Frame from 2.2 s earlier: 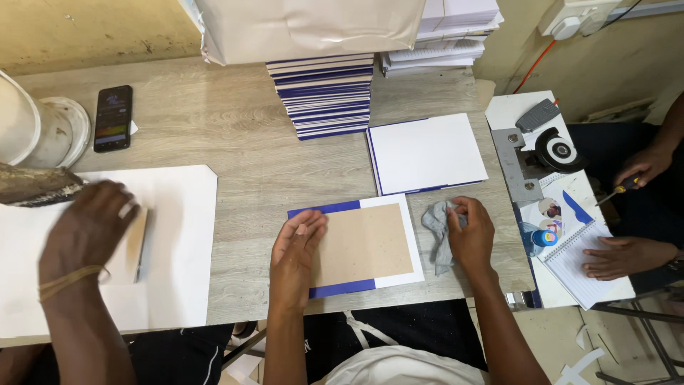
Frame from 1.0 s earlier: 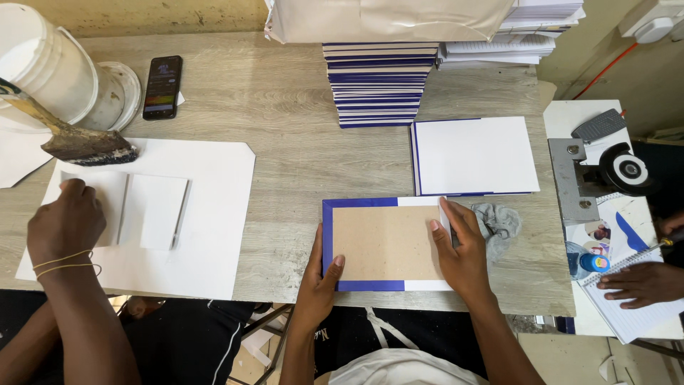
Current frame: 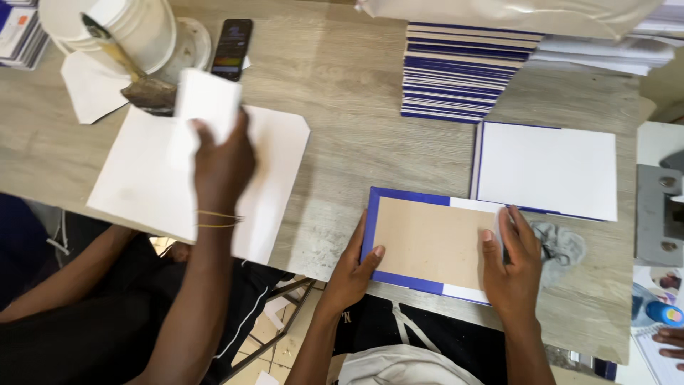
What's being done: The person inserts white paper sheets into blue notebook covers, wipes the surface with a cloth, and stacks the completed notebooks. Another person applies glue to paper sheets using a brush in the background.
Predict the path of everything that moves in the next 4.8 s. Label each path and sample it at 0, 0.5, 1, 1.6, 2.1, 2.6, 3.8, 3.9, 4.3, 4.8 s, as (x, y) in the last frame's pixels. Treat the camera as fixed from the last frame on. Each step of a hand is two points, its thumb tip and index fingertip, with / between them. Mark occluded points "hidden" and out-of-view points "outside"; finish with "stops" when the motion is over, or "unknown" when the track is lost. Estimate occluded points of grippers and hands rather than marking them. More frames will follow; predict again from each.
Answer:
blue and white notebook cover: (433, 245) (442, 251) (442, 251) (442, 251) (442, 251) (438, 250) (438, 258) (440, 259) (451, 275) (463, 292)
folded white paper sheet: (205, 115) (205, 115) (335, 172) (460, 328) (489, 321) (447, 253) (452, 274) (455, 278) (476, 300) (488, 323)
stack of unlined cardboard covers: (433, 248) (457, 228) stops
left hand: (381, 253)/(365, 217) (351, 218)/(342, 197) (311, 156)/(317, 151) (404, 262)/(410, 258) (390, 269)/(381, 269) (380, 216)/(364, 197) (362, 225)/(364, 210) (364, 226)/(366, 211) (374, 239)/(377, 224) (377, 252)/(385, 243)
right hand: (487, 243)/(503, 218) (515, 253)/(529, 229) (542, 281)/(538, 266) (482, 279)/(489, 266) (540, 311)/(540, 308) (498, 227)/(509, 219) (523, 258)/(515, 244) (528, 257)/(515, 243) (548, 258)/(525, 247) (562, 266)/(541, 255)

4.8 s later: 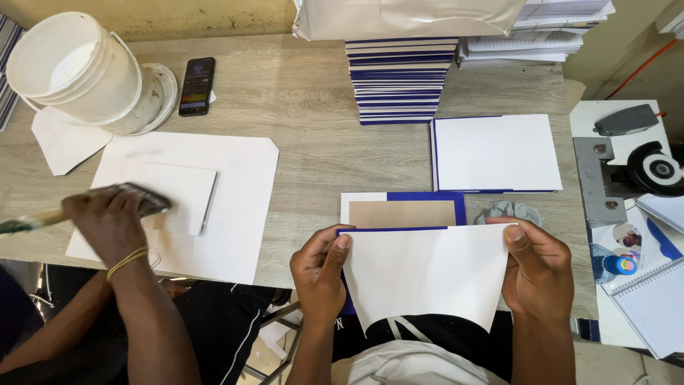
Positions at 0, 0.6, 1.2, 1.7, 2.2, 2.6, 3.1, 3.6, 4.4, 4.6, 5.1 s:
grey cloth: (510, 212) (510, 212) (510, 212) (510, 212) (510, 212) (510, 212) (510, 212) (510, 212) (507, 240) (525, 234) (468, 294)
blue and white notebook cover: (425, 267) (424, 270) (423, 217) (423, 220) (416, 216) (420, 254) (414, 236) (412, 235) (412, 238) (414, 237) (411, 232)
folded white paper sheet: (426, 275) (418, 279) (420, 217) (422, 220) (415, 218) (414, 259) (407, 242) (405, 243) (407, 241) stops
left hand: (345, 244)/(353, 236) (338, 244)/(347, 244) (362, 243)/(362, 236) (365, 261)/(368, 245) (353, 271)/(357, 241) (345, 282)/(349, 251) (452, 239)/(441, 204) (447, 242)/(430, 205) (399, 237)/(369, 203) stops
right hand: (512, 234)/(496, 228) (507, 240)/(484, 239) (496, 263)/(493, 284) (504, 263)/(493, 243) (497, 263)/(476, 257) (489, 230)/(490, 265) (467, 216)/(472, 252) (471, 201)/(471, 239) (507, 237)/(519, 234) (517, 224)/(541, 225) (455, 298)/(473, 310)

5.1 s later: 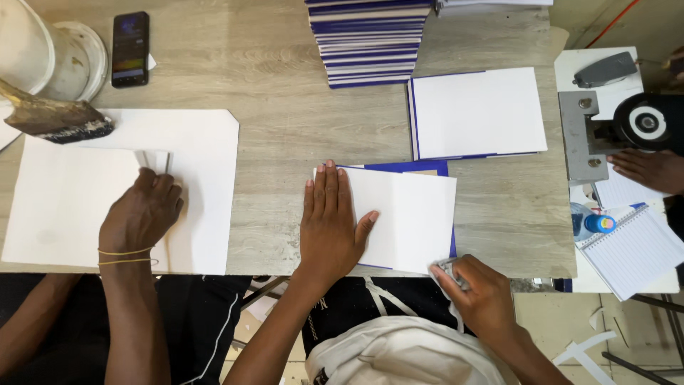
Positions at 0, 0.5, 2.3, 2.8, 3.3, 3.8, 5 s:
grey cloth: (451, 275) (358, 262) (307, 219) (426, 179) (481, 308) (524, 245) (524, 245)
blue and white notebook cover: (389, 219) (385, 221) (389, 217) (383, 222) (383, 222) (456, 122) (515, 101)
stack of white-lined blue covers: (477, 113) (477, 113) (477, 113) (477, 113) (477, 113) (477, 113) (518, 88)
left hand: (377, 220)/(341, 178) (358, 217)/(345, 179) (435, 279)/(418, 255) (434, 283)/(422, 244) (408, 268)/(424, 248) (407, 208)/(414, 187) (466, 104)/(455, 70)
right hand: (438, 277)/(456, 287) (354, 286)/(349, 282) (342, 246)/(313, 232) (440, 224)/(429, 213) (508, 285)/(518, 257) (502, 223)/(521, 173) (541, 117)/(584, 89)

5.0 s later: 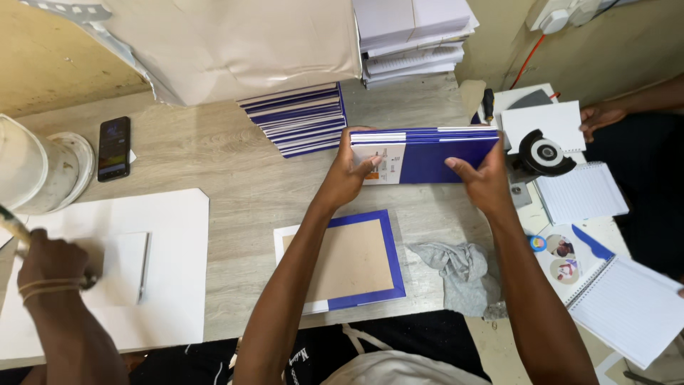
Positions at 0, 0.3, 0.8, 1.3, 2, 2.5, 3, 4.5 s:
blue and white notebook cover: (424, 160) (420, 169) (339, 237) (306, 309) (262, 294) hidden hidden hidden
stack of white-lined blue covers: (424, 150) (420, 161) (343, 231) (323, 307) (273, 288) (384, 333) (377, 308) (345, 251)
stack of unlined cardboard covers: (342, 262) (342, 262) (342, 262) (367, 287) (414, 344) (388, 353) (375, 368) (331, 283)
left hand: (382, 169)/(370, 143) (368, 175)/(354, 153) (275, 225)/(277, 203) (267, 290)/(278, 274) (220, 317)/(223, 297) (312, 332)/(315, 317) (287, 351)/(320, 325) (304, 333)/(259, 260)
right hand: (450, 169)/(478, 143) (441, 176)/(473, 145) (417, 238)/(412, 204) (385, 286)/(397, 294) outside/(444, 350) (438, 345)/(442, 323) (443, 340)/(436, 330) (378, 315)/(396, 229)

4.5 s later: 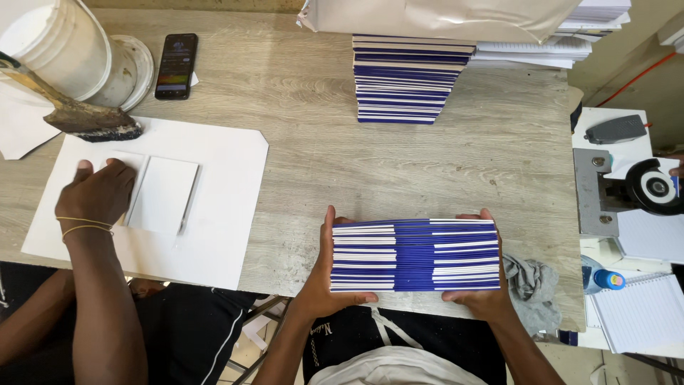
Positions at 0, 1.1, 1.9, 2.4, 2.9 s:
stack of unlined cardboard covers: (415, 260) (409, 257) (402, 289) (400, 255) (402, 255)
folded white paper sheet: (125, 182) (125, 182) (125, 182) (125, 182) (347, 156)
left hand: (376, 304)/(332, 215) (403, 304)/(408, 210) (405, 298)/(408, 239) (407, 239)/(404, 202) (350, 130)/(349, 127)
right hand: (450, 305)/(485, 219) (429, 301)/(485, 218) (433, 291)/(442, 258) (434, 247)/(476, 227) (489, 259)/(499, 243)

